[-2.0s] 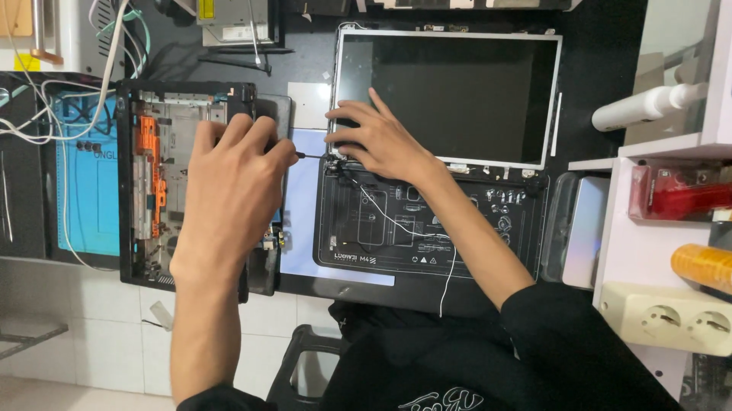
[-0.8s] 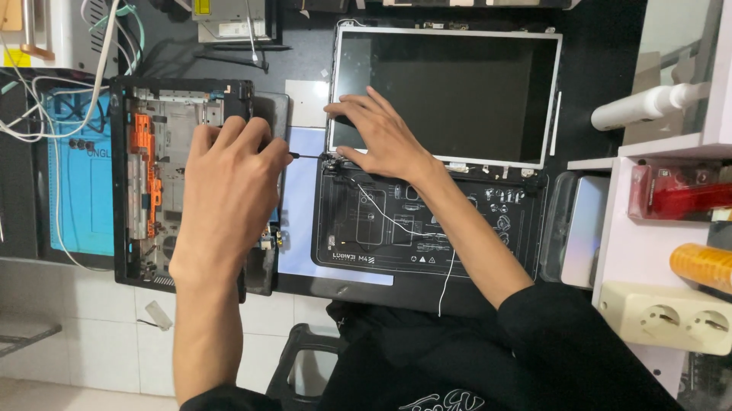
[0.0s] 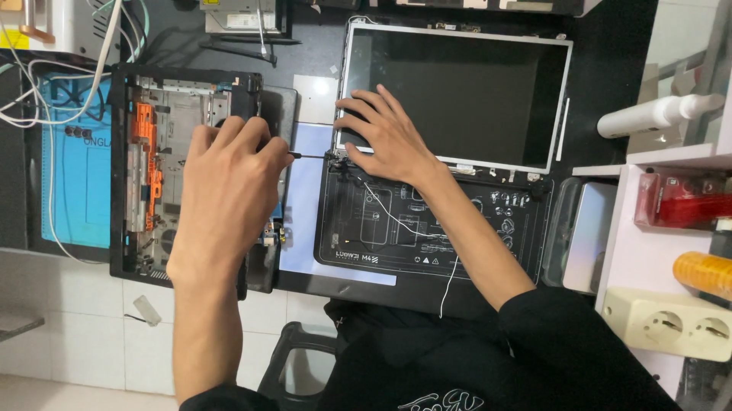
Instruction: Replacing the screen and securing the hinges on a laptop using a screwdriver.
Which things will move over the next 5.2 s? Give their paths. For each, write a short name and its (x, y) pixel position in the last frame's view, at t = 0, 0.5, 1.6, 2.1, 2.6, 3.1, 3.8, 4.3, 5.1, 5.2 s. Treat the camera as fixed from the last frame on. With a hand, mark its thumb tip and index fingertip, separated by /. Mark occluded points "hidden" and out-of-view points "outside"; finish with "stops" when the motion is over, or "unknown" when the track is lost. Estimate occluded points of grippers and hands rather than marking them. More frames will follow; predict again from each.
black-handled precision screwdriver: (294, 154) (293, 152) (289, 153) (311, 153) hidden hidden hidden hidden hidden hidden
left hand: (282, 157)/(277, 159) (287, 156)/(278, 155) (283, 153)/(273, 156) (287, 158)/(293, 153) (311, 172)/(315, 156) (297, 148)/(287, 141) (307, 156)/(297, 146) (321, 163)/(325, 153) (320, 162)/(315, 155) (303, 158)/(293, 147)
right hand: (348, 149)/(340, 130) (351, 153)/(338, 129) (345, 157)/(335, 119) (344, 159)/(335, 117) stops

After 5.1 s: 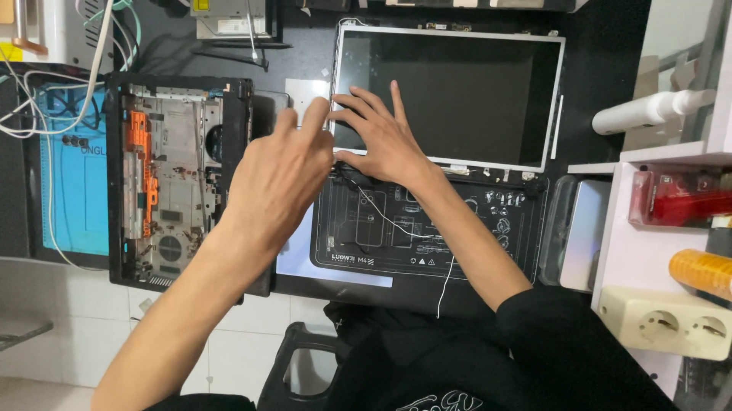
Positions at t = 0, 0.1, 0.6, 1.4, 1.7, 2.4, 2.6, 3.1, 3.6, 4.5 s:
black-handled precision screwdriver: hidden hidden hidden hidden hidden hidden (276, 124) (295, 140) (314, 138) (315, 138)
left hand: (313, 162)/(309, 154) (297, 158)/(287, 146) (307, 157)/(300, 145) (289, 153)/(286, 140) (322, 140)/(320, 131) (293, 152)/(286, 153) (267, 135)/(250, 143) (291, 160)/(308, 172) (304, 157)/(318, 167) (305, 157)/(322, 157)
right hand: (337, 161)/(328, 118) (337, 161)/(329, 117) (340, 160)/(332, 117) (336, 163)/(325, 118) (345, 162)/(337, 115) (342, 158)/(332, 116) (346, 158)/(331, 117) (348, 157)/(336, 118) (349, 155)/(339, 115) (370, 155)/(366, 103)

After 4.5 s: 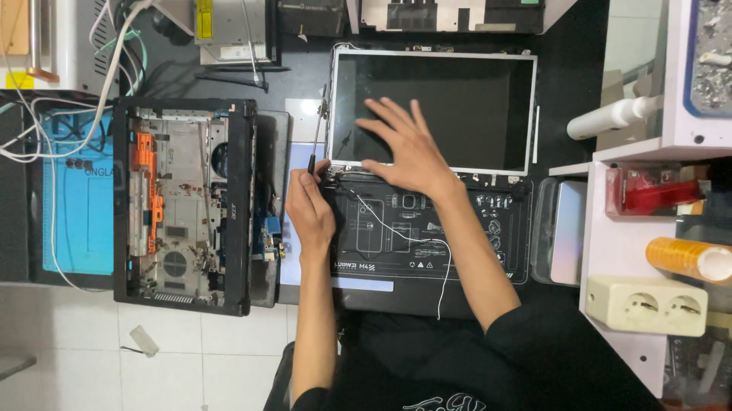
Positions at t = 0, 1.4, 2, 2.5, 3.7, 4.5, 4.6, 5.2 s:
black-handled precision screwdriver: (313, 154) (360, 131) (400, 85) (402, 68) (408, 66) stops
left hand: (304, 172)/(320, 171) (341, 139)/(340, 134) (385, 94)/(380, 77) (384, 77)/(383, 54) (390, 74)/(388, 52) stops
right hand: (364, 169)/(359, 122) (436, 129)/(440, 93) (488, 86)/(493, 74) (485, 90)/(494, 72) (490, 82)/(495, 69) (493, 76)/(498, 71) (491, 74)/(494, 70) (491, 70)/(498, 62)

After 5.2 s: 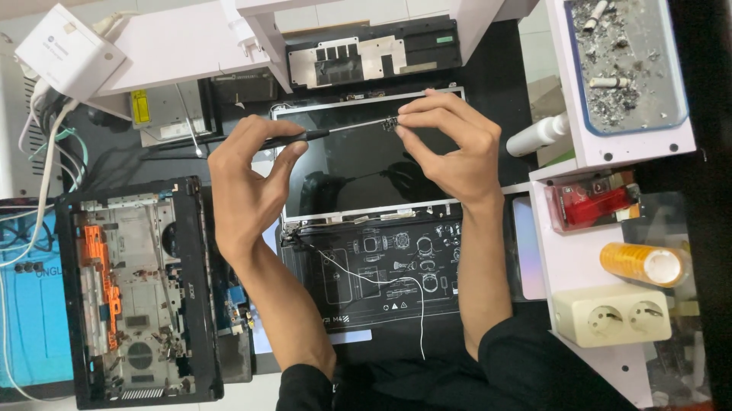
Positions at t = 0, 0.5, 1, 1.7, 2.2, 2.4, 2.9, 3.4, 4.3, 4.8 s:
right hand: (400, 126)/(404, 119) (402, 124)/(405, 117) (401, 127)/(406, 124) (403, 125)/(408, 123) (405, 121)/(414, 121) (406, 120)/(414, 108) (403, 126)/(405, 116) stops

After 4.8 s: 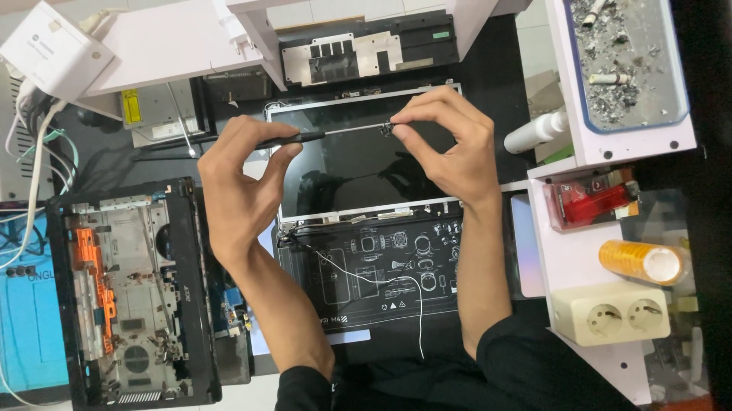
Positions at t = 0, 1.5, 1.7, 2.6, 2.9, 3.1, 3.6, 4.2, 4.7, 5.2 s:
black-handled precision screwdriver: (316, 136) (313, 140) (310, 145) (238, 200) (234, 236) (232, 236) (234, 229) (256, 231) (263, 228) (267, 226)
left hand: (296, 145)/(288, 129) (290, 146)/(289, 131) (291, 153)/(288, 133) (225, 203)/(211, 201) (225, 238)/(215, 235) (220, 237)/(212, 234) (225, 230)/(216, 230) (229, 238)/(240, 223) (232, 239)/(248, 224) (259, 226)/(232, 228)
right hand: (398, 128)/(402, 119) (416, 122)/(418, 114) (409, 136)/(405, 124) (318, 186)/(301, 171) (288, 210)/(267, 192) (280, 221)/(263, 205) (278, 222)/(271, 206) (278, 221)/(271, 205) (282, 220)/(275, 201) (282, 223)/(276, 203)

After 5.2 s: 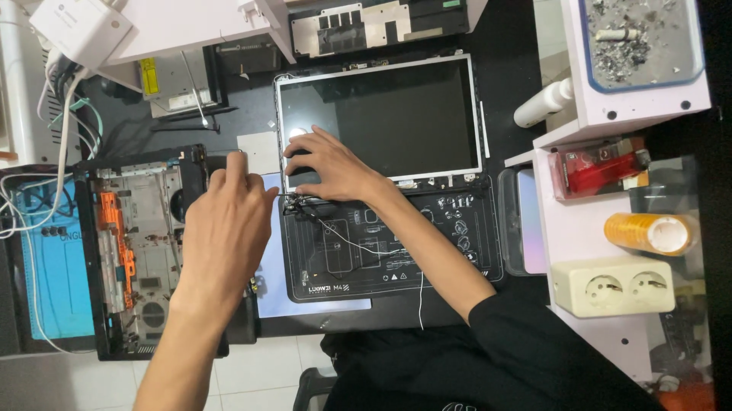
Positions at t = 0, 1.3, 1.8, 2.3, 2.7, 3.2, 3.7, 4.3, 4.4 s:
left hand: (273, 193)/(247, 195) (260, 213)/(263, 189) (275, 206)/(254, 205) (252, 217)/(250, 209) (256, 216)/(253, 207) (259, 213)/(254, 201) (277, 201)/(251, 192) (251, 219)/(248, 206) (261, 211)/(260, 195)

